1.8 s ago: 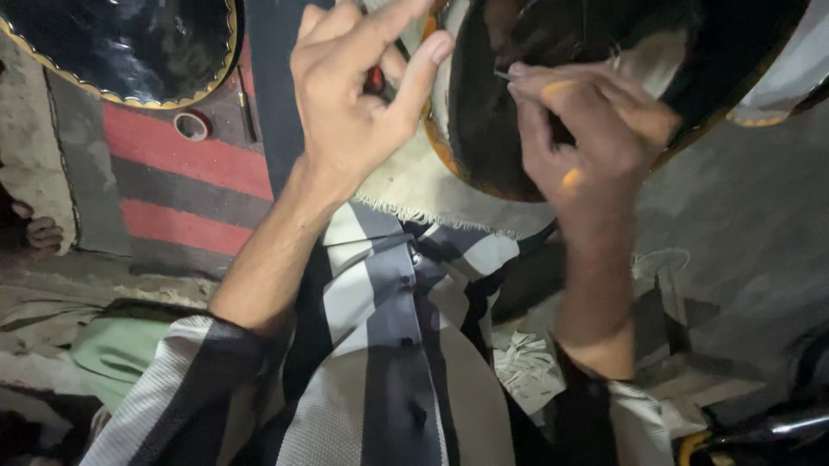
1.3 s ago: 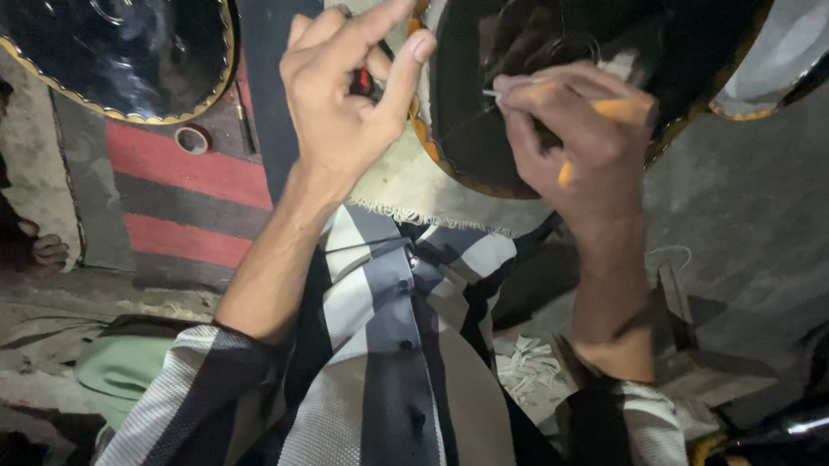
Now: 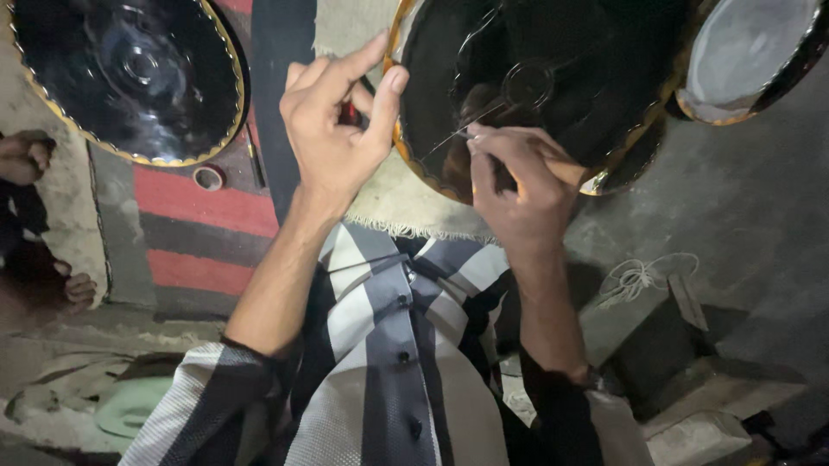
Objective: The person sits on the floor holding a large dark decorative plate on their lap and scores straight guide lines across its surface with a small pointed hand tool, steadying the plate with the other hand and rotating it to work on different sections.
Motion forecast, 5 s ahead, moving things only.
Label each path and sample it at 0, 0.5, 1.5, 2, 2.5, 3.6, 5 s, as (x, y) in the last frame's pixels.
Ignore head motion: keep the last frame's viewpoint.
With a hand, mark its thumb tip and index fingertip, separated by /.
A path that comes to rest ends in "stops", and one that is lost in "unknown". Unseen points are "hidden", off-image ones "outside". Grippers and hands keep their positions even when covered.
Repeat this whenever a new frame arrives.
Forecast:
dark gold-rimmed plate with crossed score lines: (531, 80) (529, 75) (528, 63) outside outside (772, 238) (614, 55)
large dark plate with scalloped gold rim: (132, 62) (132, 62) (132, 62) (132, 62) (132, 62) (0, 8) outside
pointed scoring tool with wooden handle: (525, 153) (685, 135) (736, 124) outside outside hidden hidden
small red object: (348, 113) (351, 110) (356, 109) (376, 21) hidden hidden hidden
left hand: (404, 67)/(388, 28) (399, 73)/(386, 35) (414, 56)/(405, 31) outside outside outside outside
right hand: (477, 141)/(477, 137) (641, 107)/(652, 108) (690, 69)/(735, 95) outside outside outside (823, 50)/outside

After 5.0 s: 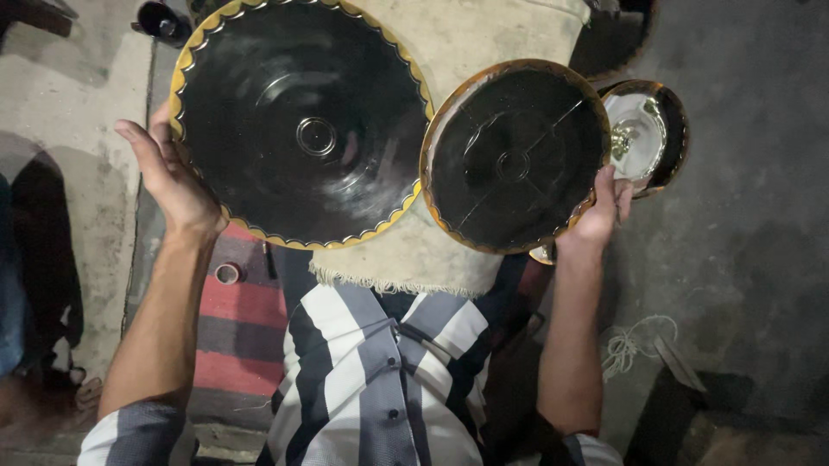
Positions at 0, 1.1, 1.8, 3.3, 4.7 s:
dark gold-rimmed plate with crossed score lines: (516, 158) (613, 307) (603, 295) stops
large dark plate with scalloped gold rim: (304, 126) (428, 182) (426, 186) stops
pointed scoring tool with wooden handle: hidden hidden (624, 335) (458, 236) (458, 243)
left hand: (104, 109)/(187, 70) (331, 146)/(328, 112) (358, 151)/(331, 103) (351, 158)/(323, 122) (350, 148)/(321, 116)
right hand: (617, 139)/(631, 124) (626, 318)/(630, 320) (617, 294)/(641, 297) (435, 222)/(433, 220) (432, 233)/(431, 230)

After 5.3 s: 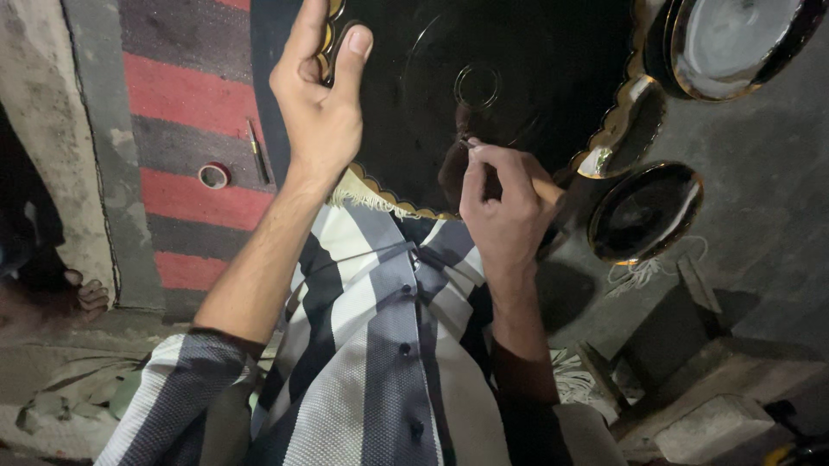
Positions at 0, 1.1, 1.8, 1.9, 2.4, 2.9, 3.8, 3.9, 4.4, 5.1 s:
large dark plate with scalloped gold rim: (478, 80) (477, 80) (474, 83) (473, 80) (475, 80) (473, 78) (472, 76) (473, 78) (478, 84) (458, 91)
pointed scoring tool with wooden handle: (513, 171) (505, 194) (501, 204) (499, 210) (496, 220) (492, 223) (490, 231) (491, 231) (595, 240) (555, 241)
left hand: (372, 5)/outside (368, 15)/outside (367, 23)/outside (366, 22)/outside (365, 30)/outside (365, 33)/outside (364, 31)/outside (364, 31)/outside (362, 14)/outside (307, 118)/(304, 94)
right hand: (476, 151)/(477, 149) (467, 178)/(469, 177) (463, 190)/(465, 191) (461, 196)/(463, 193) (459, 206)/(461, 206) (457, 212)/(461, 213) (456, 222)/(457, 222) (455, 222)/(457, 222) (547, 209)/(569, 213) (531, 220)/(543, 231)

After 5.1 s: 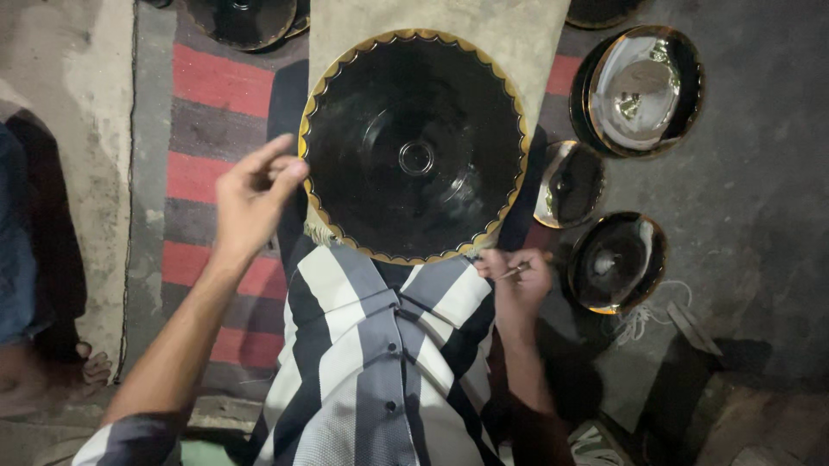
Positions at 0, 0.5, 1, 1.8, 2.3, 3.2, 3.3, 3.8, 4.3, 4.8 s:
pointed scoring tool with wooden handle: (518, 269) (543, 255) (552, 228) (552, 229) (486, 206) (464, 198) stops
small red object: hidden hidden (318, 225) (307, 95) (306, 102) stops
left hand: (298, 173)/(297, 157) (315, 203)/(304, 190) (342, 218)/(322, 191) (349, 146)/(320, 87) (350, 158)/(316, 95) stops
right hand: (494, 252)/(507, 262) (520, 234)/(536, 247) (522, 207)/(544, 217) (519, 219)/(547, 218) (456, 205)/(462, 197) (436, 184)/(437, 182) (436, 183)/(436, 181) (436, 181)/(437, 181) (437, 183)/(437, 184) (436, 186)/(437, 188)

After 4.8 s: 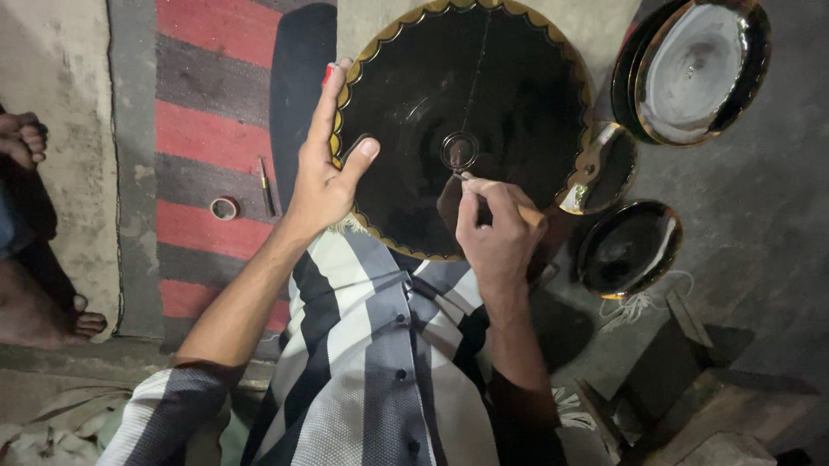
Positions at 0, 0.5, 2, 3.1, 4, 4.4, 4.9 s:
pointed scoring tool with wooden handle: (500, 198) (500, 203) (493, 223) (488, 245) (485, 257) (482, 264) (482, 265)
right hand: (469, 182)/(472, 187) (467, 187)/(469, 188) (460, 212)/(463, 214) (455, 234)/(456, 234) (453, 247)/(453, 244) (453, 251)/(454, 251) (451, 256)/(452, 253)

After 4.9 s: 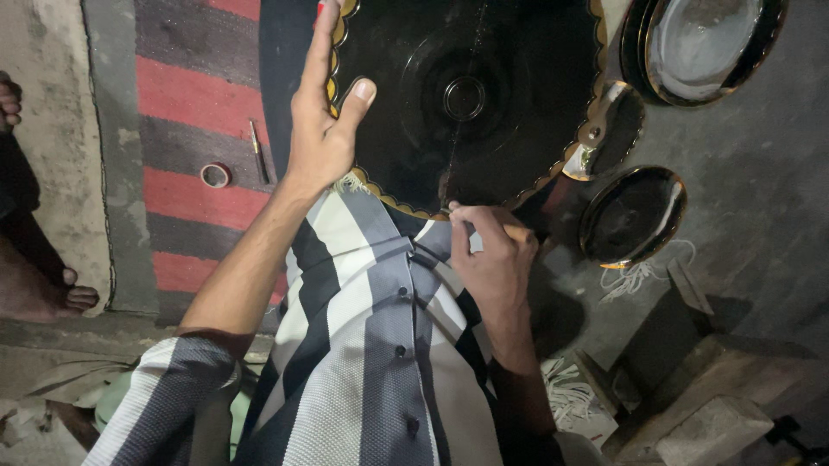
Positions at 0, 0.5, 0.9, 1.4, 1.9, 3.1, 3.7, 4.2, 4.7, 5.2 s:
pointed scoring tool with wooden handle: (488, 223) (487, 224) (535, 221) (581, 214) (590, 184) (606, 180) (520, 155) (507, 157) stops
small red object: (320, 9) (322, 6) (307, 66) (292, 128) (299, 147) (321, 126) (324, 129) (326, 131) hidden hidden
left hand: (377, 74)/outside (376, 74)/outside (350, 108)/(312, 67) (318, 121)/(310, 109) (322, 134)/(303, 97) (336, 129)/(314, 79) (354, 110)/(315, 55) (354, 98)/(315, 47) stops
right hand: (456, 213)/(457, 210) (456, 218)/(457, 215) (515, 211)/(537, 209) (561, 183)/(578, 194) (563, 158)/(581, 168) (571, 149)/(592, 155) (479, 141)/(486, 136) (473, 132)/(477, 130) (473, 132)/(476, 131) (470, 136)/(474, 139)

